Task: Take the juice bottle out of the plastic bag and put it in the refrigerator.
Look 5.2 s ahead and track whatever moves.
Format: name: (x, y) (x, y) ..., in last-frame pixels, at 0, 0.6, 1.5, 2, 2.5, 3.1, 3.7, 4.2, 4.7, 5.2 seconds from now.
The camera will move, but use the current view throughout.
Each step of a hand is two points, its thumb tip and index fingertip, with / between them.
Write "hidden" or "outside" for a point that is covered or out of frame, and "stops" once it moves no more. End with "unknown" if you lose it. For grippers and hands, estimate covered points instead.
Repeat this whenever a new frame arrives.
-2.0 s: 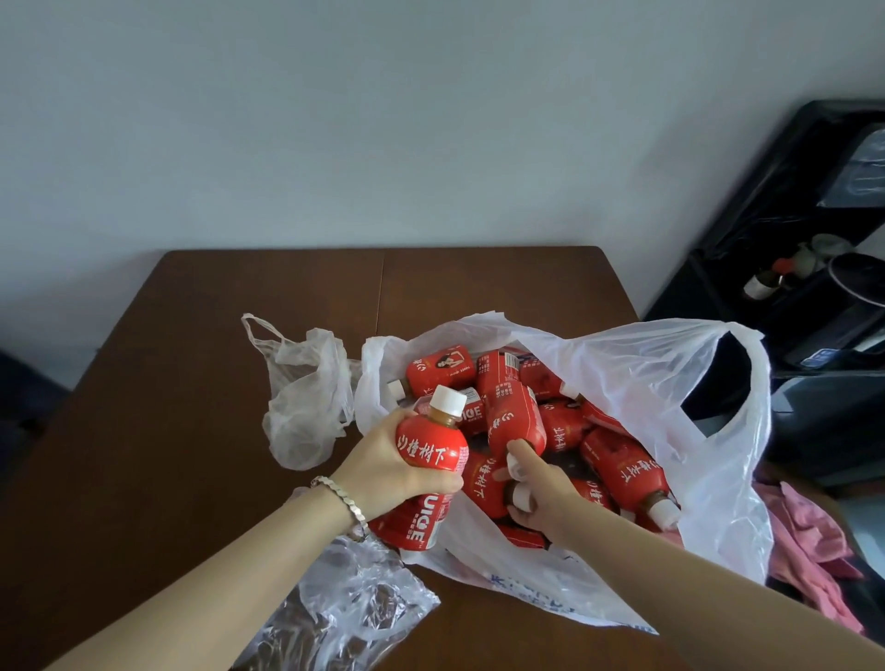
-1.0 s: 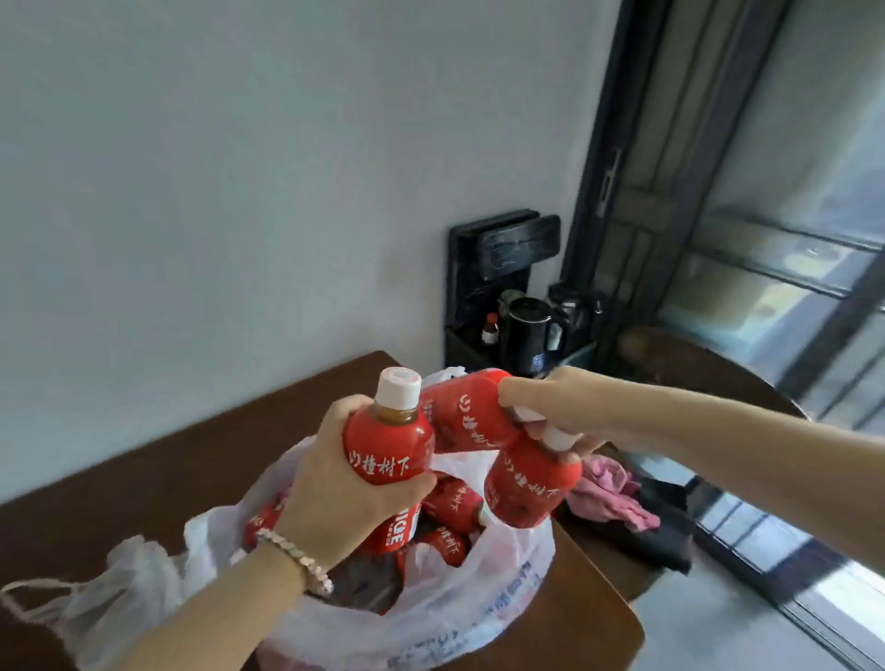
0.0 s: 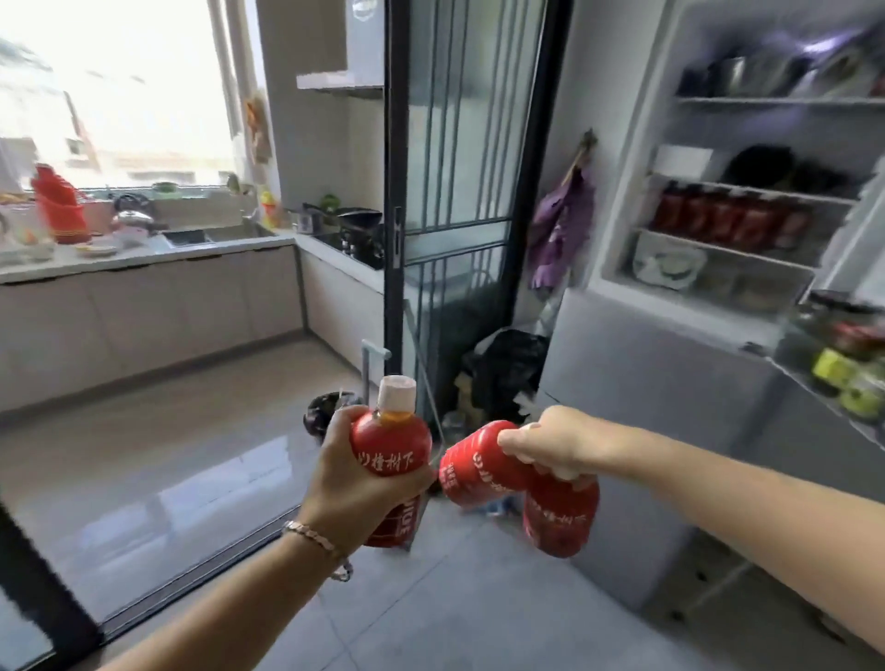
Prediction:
red juice bottle with white cap: (391, 463) (562, 282) (680, 212) (692, 216) stops
red juice bottle with white cap: (484, 463) (614, 303) (725, 211) (727, 217) (730, 215) (723, 218) stops
red juice bottle with white cap: (560, 508) (646, 324) (746, 231) (746, 232) (743, 228) (746, 225) (753, 227) (793, 233) (792, 226) (786, 221)
left hand: (437, 484)/(389, 421) (583, 292)/(569, 263) (697, 215)/(681, 195) (705, 218)/(683, 205) (739, 227)/(742, 201) (734, 227)/(730, 200) (734, 227)/(729, 201) (733, 229)/(727, 200) (733, 228)/(728, 200) (706, 219)/(709, 194)
right hand: (494, 443)/(526, 459) (627, 290)/(641, 298) (731, 197)/(741, 202) (735, 201)/(744, 207) (732, 207)/(747, 208) (759, 198)/(761, 199) (744, 212)/(776, 214) (782, 211)/(828, 217) (780, 246)/(776, 248) (713, 208)/(728, 200)

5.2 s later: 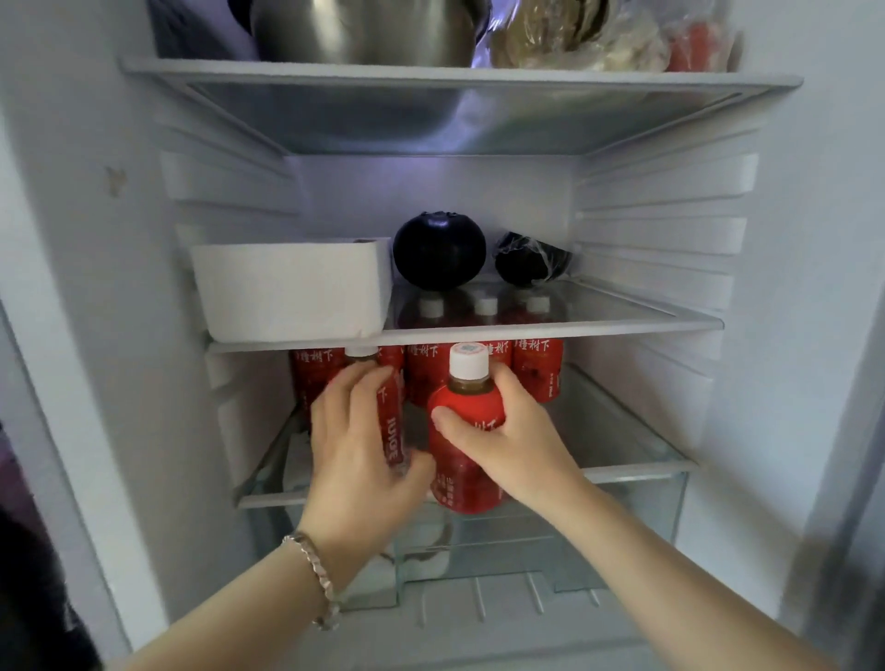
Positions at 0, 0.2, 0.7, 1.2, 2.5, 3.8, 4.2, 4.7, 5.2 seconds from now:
red juice bottle with white cap: (372, 412) (366, 408) (339, 399) (309, 390) hidden hidden hidden hidden hidden
red juice bottle with white cap: (467, 432) (467, 426) (412, 402) (382, 389) hidden hidden hidden hidden hidden
left hand: (425, 446)/(390, 364) (396, 415)/(320, 366) (356, 409)/(288, 357) (341, 420)/(338, 376) unknown
right hand: (431, 412)/(447, 371) (426, 398)/(442, 368) (376, 386)/(425, 337) (381, 420)/(390, 369) unknown

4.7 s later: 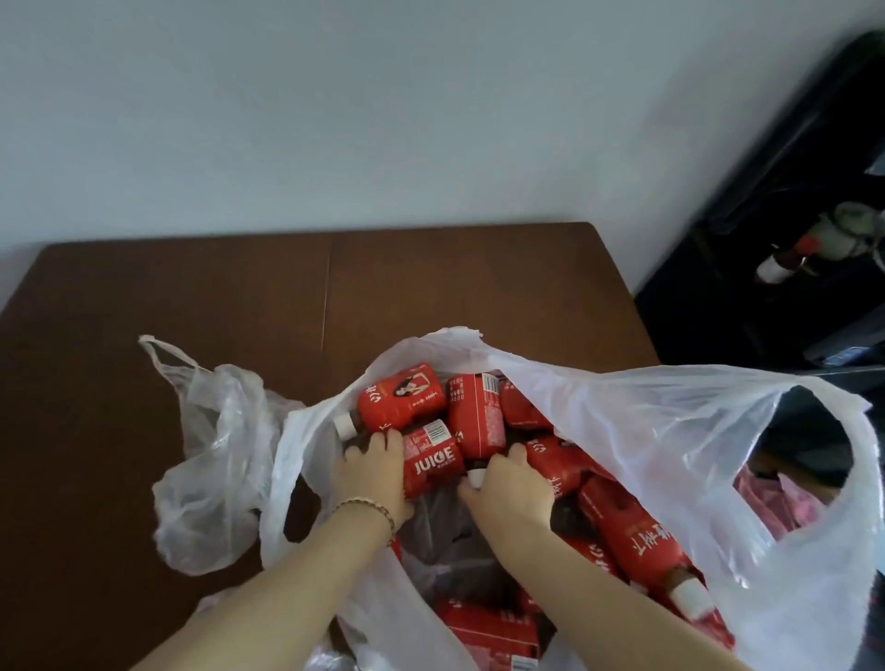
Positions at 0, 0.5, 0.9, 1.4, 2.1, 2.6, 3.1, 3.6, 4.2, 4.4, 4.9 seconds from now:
red juice bottle with white cap: (423, 461) (424, 487) (436, 532) (375, 530) (371, 531) (422, 561) (462, 607) outside hidden hidden hidden
red juice bottle with white cap: (477, 421) (511, 478) (494, 511) (487, 518) (499, 498) (508, 496) (578, 473) hidden hidden hidden hidden
red juice bottle with white cap: hidden hidden (603, 474) (603, 474) (588, 464) (579, 458) (659, 505) hidden hidden hidden hidden
left hand: (421, 492)/(401, 429) (422, 521)/(403, 436) (451, 499)/(449, 476) (496, 561)/(481, 492) (485, 504)/(455, 480) (499, 506)/(477, 475) (611, 473)/(573, 407) unknown
right hand: (460, 466)/(484, 465) (500, 498)/(526, 469) (467, 522)/(497, 491) (452, 546)/(458, 517) (545, 488)/(519, 462) (558, 454)/(565, 422) (630, 454)/(667, 455) unknown

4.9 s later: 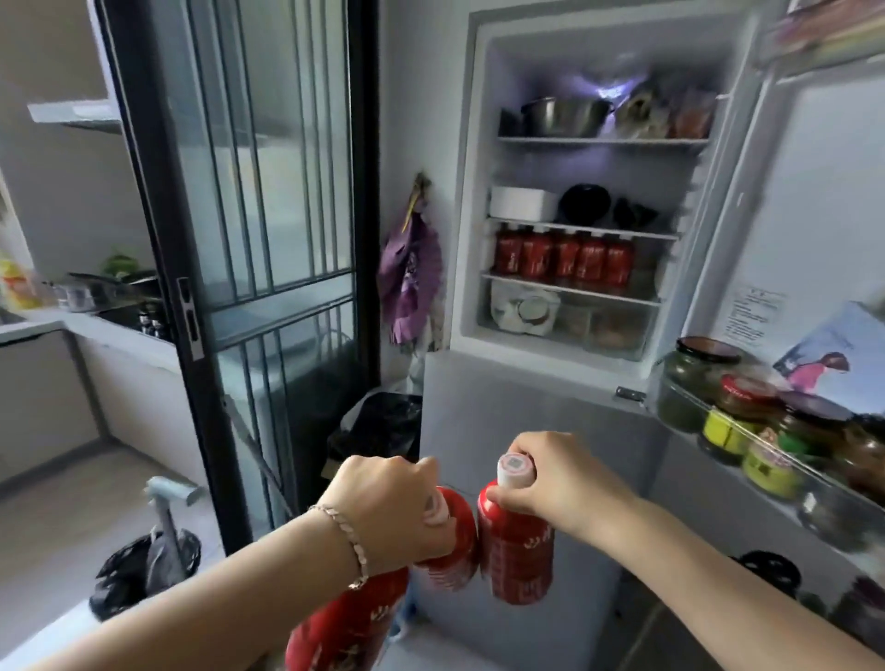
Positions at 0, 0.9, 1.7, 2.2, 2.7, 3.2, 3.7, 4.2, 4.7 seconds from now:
red juice bottle with white cap: (344, 623) (513, 267) (508, 259) (509, 263) (516, 259) (541, 242) (546, 248) (607, 253) (614, 259)
red juice bottle with white cap: (445, 538) (545, 250) (543, 250) (545, 256) (551, 253) (589, 253) (585, 242) (585, 242) (592, 255)
red juice bottle with white cap: (516, 533) (575, 248) (571, 250) (577, 251) (563, 235) (563, 235) (563, 235) (563, 235) (564, 254)
left hand: (461, 505)/(426, 482) (549, 237)/(535, 237) (553, 237)/(544, 236) (557, 242)/(547, 241) (561, 241)/(550, 239) (562, 229)/(547, 226) (563, 226)/(551, 232) (584, 247)/(583, 250) (580, 287)/(595, 273)
right hand: (483, 487)/(508, 475) (574, 224)/(589, 215) (572, 232)/(573, 231) (566, 243)/(591, 238) (535, 273)/(547, 241) (571, 256)/(601, 237) (562, 260)/(580, 245) (587, 266)/(620, 241) (598, 267)/(627, 247)

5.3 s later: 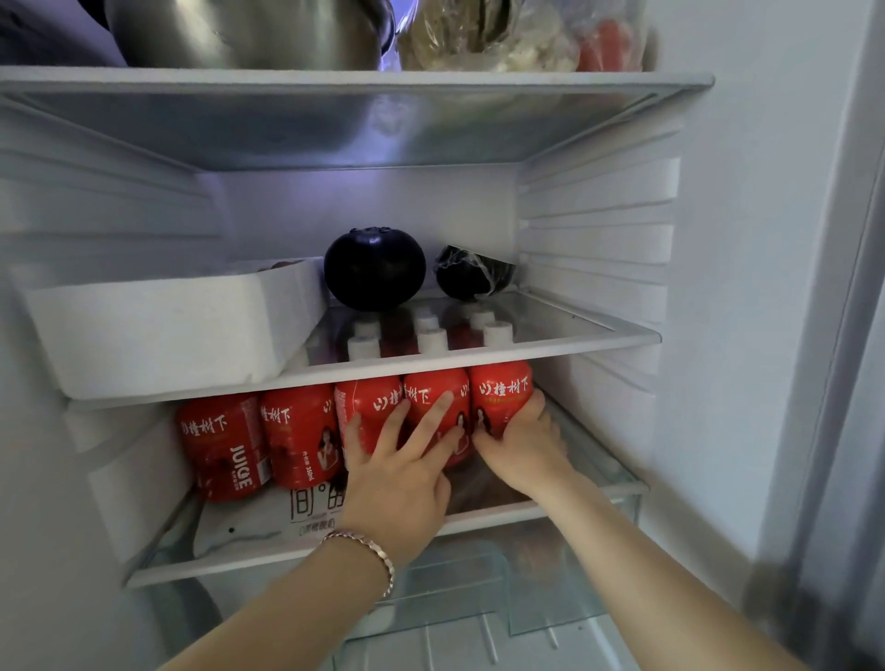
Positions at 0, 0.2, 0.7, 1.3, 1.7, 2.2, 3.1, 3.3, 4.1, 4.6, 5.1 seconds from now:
red juice bottle with white cap: (502, 390) (502, 394) (510, 407) hidden hidden hidden hidden hidden hidden hidden hidden
left hand: (435, 480)/(449, 452) (446, 459)/(461, 414) (365, 512)/(357, 503) unknown
right hand: (469, 421)/(531, 383) (474, 445)/(529, 396) (434, 493)/(443, 513) unknown

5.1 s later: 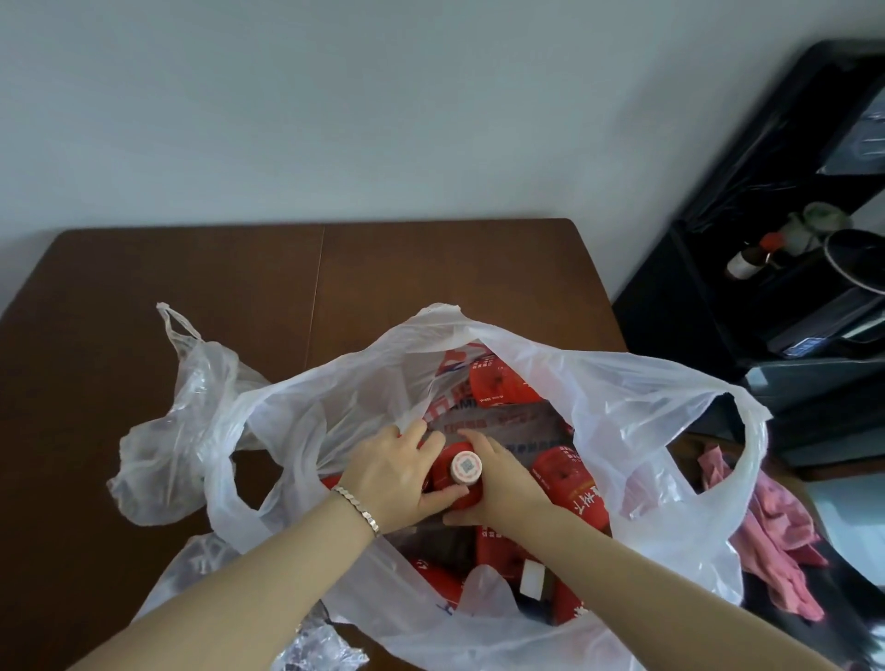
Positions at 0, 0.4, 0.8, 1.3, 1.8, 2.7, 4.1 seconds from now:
red juice bottle with white cap: (343, 483) (341, 483) (345, 484) (402, 506) (384, 555) outside hidden
red juice bottle with white cap: (460, 473) (459, 462) (470, 469) (489, 431) (480, 468) hidden hidden
red juice bottle with white cap: (564, 596) (564, 596) (564, 596) (557, 601) (586, 578) hidden hidden
left hand: (467, 477)/(432, 447) (480, 475)/(444, 431) (476, 473)/(441, 456) (500, 414)/(465, 369) (484, 434)/(436, 398) unknown
right hand: (443, 514)/(457, 428) (463, 498)/(463, 429) (467, 504)/(472, 410) (531, 591)/(525, 523) (535, 498)/(561, 486) unknown

